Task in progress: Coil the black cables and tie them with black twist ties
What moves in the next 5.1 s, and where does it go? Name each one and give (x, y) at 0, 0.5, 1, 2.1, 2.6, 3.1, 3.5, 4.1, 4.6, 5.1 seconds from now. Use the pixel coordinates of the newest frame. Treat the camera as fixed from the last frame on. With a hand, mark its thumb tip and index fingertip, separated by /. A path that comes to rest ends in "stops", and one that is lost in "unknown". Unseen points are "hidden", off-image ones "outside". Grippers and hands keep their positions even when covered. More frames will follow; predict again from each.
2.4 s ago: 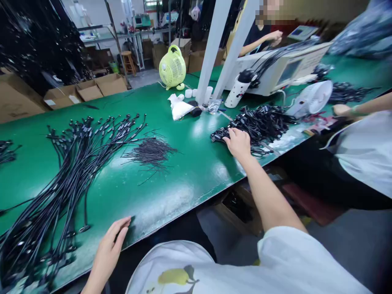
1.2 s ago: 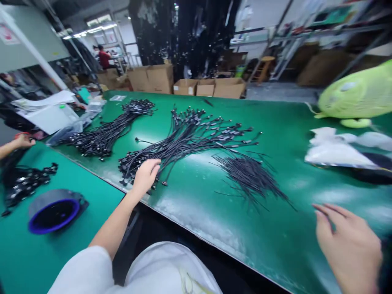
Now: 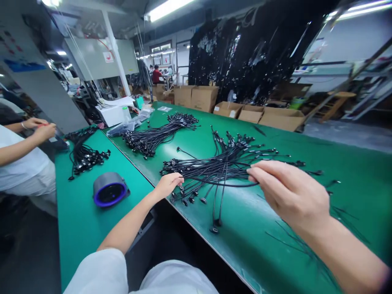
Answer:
black cable: (217, 184) (232, 171) (222, 193) (275, 255) (279, 244) (300, 276) (285, 263) (254, 275) (267, 243) (283, 246)
left hand: (184, 175)/(183, 182) (173, 181)/(175, 186) (192, 179)/(193, 185) (267, 252)/(266, 261) (263, 234)/(265, 249) (300, 286)/(279, 289) (274, 271)/(262, 271) (260, 282)/(246, 281) (265, 248)/(256, 255) (283, 252)/(271, 258)
right hand: (255, 170)/(242, 168) (294, 145)/(280, 145) (281, 218)/(293, 229) (288, 269)/(280, 273) (299, 235)/(293, 249) (336, 257)/(296, 249) (269, 275)/(266, 255) (250, 281)/(255, 284) (378, 249)/(371, 259) (363, 263)/(349, 259)

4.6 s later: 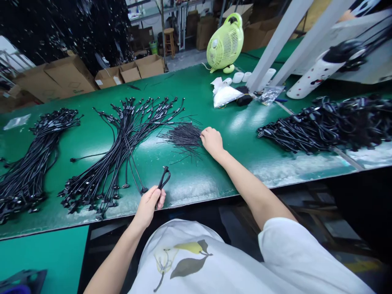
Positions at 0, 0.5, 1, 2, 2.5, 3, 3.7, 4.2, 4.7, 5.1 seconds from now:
black cable: (163, 181) (167, 175) (158, 176) (155, 173) (154, 171) (158, 180) (166, 176) (186, 179) (185, 176) (198, 166)
black twist tie: hidden (199, 142) (163, 181) hidden hidden (169, 171) (171, 182) hidden hidden hidden
left hand: (161, 187)/(164, 195) (166, 181)/(168, 188) (156, 182)/(162, 175) unknown
right hand: (200, 131)/(202, 137) (197, 144)/(196, 147) (163, 183)/(162, 185) (169, 198)/(178, 198) (160, 173)/(162, 174) (162, 189)/(165, 189) (169, 191)/(169, 185) (197, 173)/(188, 170) (188, 181)/(187, 173) (203, 173)/(206, 171)

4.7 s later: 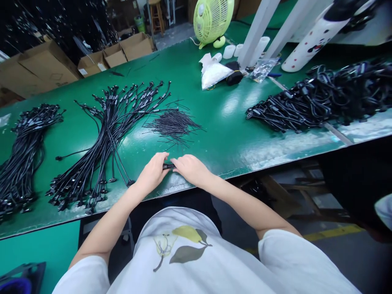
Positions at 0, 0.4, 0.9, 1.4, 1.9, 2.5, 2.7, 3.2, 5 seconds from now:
black cable: (169, 167) (184, 155) (167, 159) (167, 157) (170, 164) (165, 164) (167, 161) (162, 175) (288, 88)
left hand: (169, 167)/(171, 155) (163, 167)/(162, 153) (173, 159)/(172, 148) (169, 149)/(162, 140) (164, 153)/(169, 150) (165, 161)/(169, 153) (171, 163)/(171, 159) (164, 162)/(172, 170) (134, 179)/(127, 168)
right hand: (173, 171)/(172, 163) (189, 161)/(193, 159) (171, 165)/(171, 155) (169, 159)/(167, 151) (167, 171)/(164, 162) (168, 169)/(166, 158) (163, 164)/(170, 154) (170, 159)/(162, 161) (280, 95)/(279, 96)

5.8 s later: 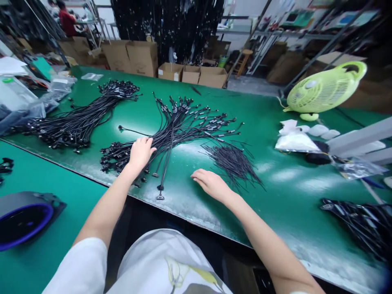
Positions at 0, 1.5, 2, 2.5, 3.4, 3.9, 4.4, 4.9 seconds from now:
black cable: hidden (201, 185) (181, 157) (197, 189) (196, 214) (198, 218) (199, 217) (202, 220)
left hand: (154, 150)/(153, 145) (200, 195)/(204, 198) (164, 164)/(172, 161) (194, 184)/(196, 196) (205, 222)/(201, 228) (209, 229)/(202, 229) (202, 221)/(196, 226) (212, 220)/(200, 227)
right hand: (195, 180)/(191, 180) (214, 195)/(219, 196) (219, 200)/(218, 202) (208, 183)/(205, 185) (198, 201)/(189, 204) (201, 221)/(200, 215) (204, 222)/(202, 221) (204, 222)/(206, 222)

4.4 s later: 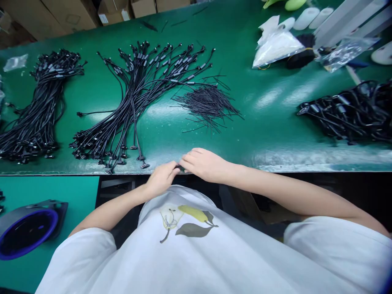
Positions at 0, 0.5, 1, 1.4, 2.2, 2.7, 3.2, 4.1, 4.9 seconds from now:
black cable: (180, 168) (183, 169) (186, 166) (178, 144) (185, 144) (181, 165) (175, 140) (172, 147) (175, 150)
black twist tie: hidden hidden hidden (228, 111) hidden hidden hidden hidden (178, 155)
left hand: (182, 170)/(180, 176) (189, 166)/(182, 176) (192, 164)/(190, 174) (178, 146)/(179, 154) (179, 152)/(184, 151) (186, 166)/(184, 166) (165, 129)/(176, 132) (164, 141)/(177, 140) (184, 161)/(182, 149)
right hand: (184, 170)/(184, 170) (186, 170)/(191, 169) (183, 169)/(193, 167) (230, 110)/(227, 114) (185, 157)/(179, 156) (184, 162)/(186, 161) (182, 136)/(182, 145) (184, 146)/(184, 148) (181, 156)/(182, 163)

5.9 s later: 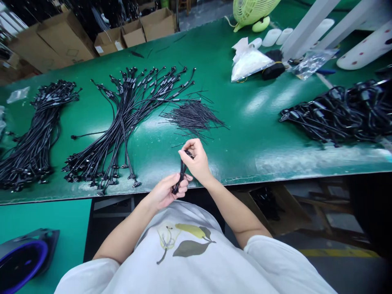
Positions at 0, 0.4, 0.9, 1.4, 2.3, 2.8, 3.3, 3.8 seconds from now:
black cable: (182, 171) (195, 180) (189, 164) (342, 94) hidden hidden hidden hidden
black cable: hidden hidden hidden hidden (124, 109) (187, 54) (165, 77) (158, 152)
left hand: (182, 173)/(189, 179) (195, 172)/(198, 184) (180, 168)/(180, 173) (112, 127)/(110, 131) (95, 138)/(103, 140) (95, 126)/(101, 127) (75, 123)/(81, 128) (149, 158)/(154, 165)
right hand: (179, 152)/(185, 148) (196, 151)/(198, 152) (192, 153)/(188, 150) (339, 89)/(342, 94) (145, 89)/(148, 92) (236, 101)/(249, 98) (248, 106)/(249, 103) (168, 156)/(175, 154)

